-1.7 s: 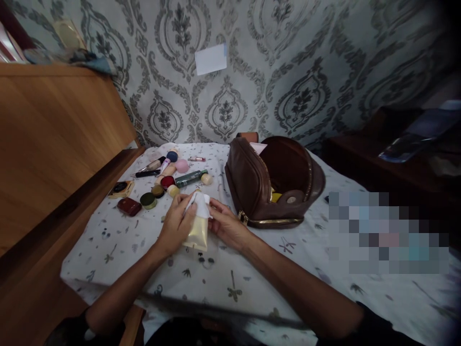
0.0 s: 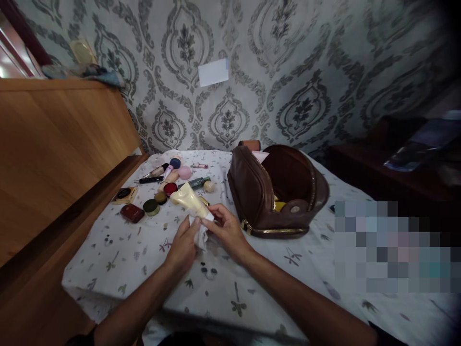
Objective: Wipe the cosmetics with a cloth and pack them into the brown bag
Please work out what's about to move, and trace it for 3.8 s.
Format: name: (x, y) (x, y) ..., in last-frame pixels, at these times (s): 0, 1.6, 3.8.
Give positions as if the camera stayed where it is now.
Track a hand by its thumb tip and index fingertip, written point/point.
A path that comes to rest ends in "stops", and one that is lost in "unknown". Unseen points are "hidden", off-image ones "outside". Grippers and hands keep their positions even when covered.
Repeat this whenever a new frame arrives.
pale yellow tube with white cap: (192, 202) (201, 202) (257, 145)
white wiping cloth: (200, 232) (194, 223) hidden
left hand: (204, 216)/(205, 215) (194, 203)/(200, 209) unknown
right hand: (201, 220)/(206, 212) (202, 218)/(198, 220) (256, 143)/(262, 140)

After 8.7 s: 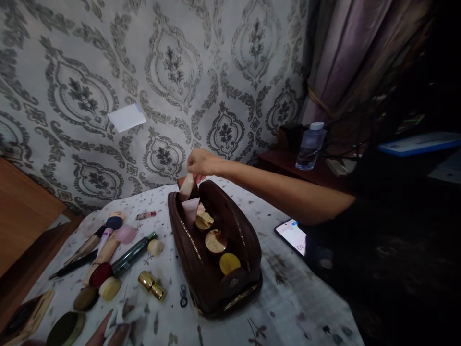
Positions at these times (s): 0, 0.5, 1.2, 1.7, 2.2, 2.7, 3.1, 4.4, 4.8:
pale yellow tube with white cap: (187, 185) (179, 176) (185, 193) hidden hidden hidden hidden hidden hidden
white wiping cloth: hidden hidden (144, 302) (148, 297) (147, 293) (139, 295) (104, 272) (124, 335) (135, 334)
right hand: (190, 175)/(188, 181) (195, 160)/(191, 162) (186, 187)/(186, 193) (185, 197)/(183, 196) (174, 187)/(181, 190) (177, 190)/(187, 203) outside (130, 336)/(136, 307) (136, 320)/(139, 328)

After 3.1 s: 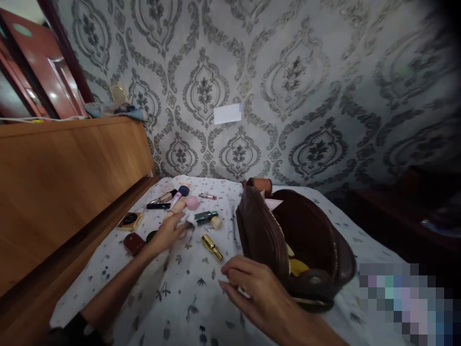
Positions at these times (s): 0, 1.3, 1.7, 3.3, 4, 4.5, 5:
white wiping cloth: (186, 220) (201, 266) (203, 271) (183, 267) (192, 263) (164, 253) (177, 284)
pink and purple printed tube: (176, 200) hidden hidden (178, 257) (183, 244) (178, 269) (194, 275)
left hand: (187, 222)/(188, 221) (208, 282)/(208, 261) (208, 277)/(202, 258) (179, 245)/(185, 259) (202, 257)/(199, 259) (171, 252)/(170, 250) (176, 285)/(180, 281)
right hand: (221, 279)/(226, 296) (219, 266)/(209, 254) (212, 262)/(210, 268) (223, 276)/(215, 272) (218, 279)/(213, 275) (200, 292)/(205, 307) (204, 300)/(199, 289)

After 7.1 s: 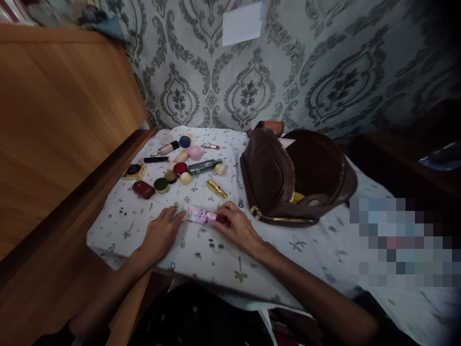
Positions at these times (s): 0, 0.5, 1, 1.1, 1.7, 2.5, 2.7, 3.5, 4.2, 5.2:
white wiping cloth: (181, 209) (197, 214) (181, 206) (182, 205) (189, 204) hidden hidden (181, 208) (198, 222) (211, 219)
pink and purple printed tube: (200, 215) (206, 220) (201, 217) (204, 214) (208, 219) (201, 221) (201, 221) (200, 219) (216, 210) (212, 231)
left hand: (175, 221)/(184, 213) (188, 217)/(198, 210) (183, 208)/(185, 204) (183, 207)/(185, 204) (191, 219)/(196, 217) (174, 232)/(186, 215) (189, 240)/(204, 218) (180, 210)/(184, 211) (204, 224)/(205, 223) (208, 212)/(208, 214)
right hand: (211, 221)/(213, 220) (209, 228)/(213, 225) (213, 226)/(212, 222) (215, 223)/(210, 217) (214, 225)/(210, 219) (208, 230)/(210, 224) (210, 229)/(209, 222) (209, 226)/(207, 222) (216, 209)/(215, 208) (207, 230)/(213, 230)

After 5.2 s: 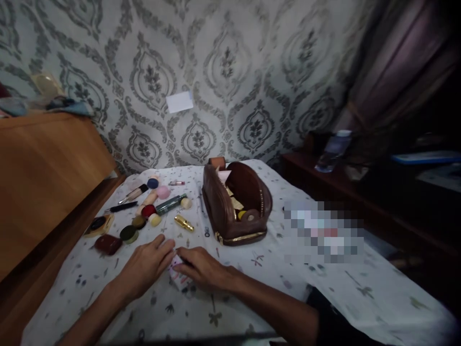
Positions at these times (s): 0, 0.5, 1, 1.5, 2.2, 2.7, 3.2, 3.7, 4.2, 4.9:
white wiping cloth: (170, 256) (174, 252) (205, 227) (187, 245) stops
pink and purple printed tube: (177, 270) (192, 260) (265, 220) (254, 168) (223, 182) (220, 182) (231, 180) (245, 176) (227, 179) (223, 182)
left hand: (171, 250)/(173, 252) (186, 221)/(177, 239) (204, 198)/(204, 221) (190, 223)/(187, 243) (189, 226)/(187, 245) (190, 227)/(188, 246) stops
right hand: (172, 270)/(179, 269) (187, 264)/(185, 244) (271, 220)/(251, 182) (255, 169)/(253, 155) (226, 183)/(220, 184) (226, 181)/(219, 182) (231, 180)/(229, 177) (244, 171)/(242, 168) (230, 180)/(223, 182) (227, 182)/(220, 184)

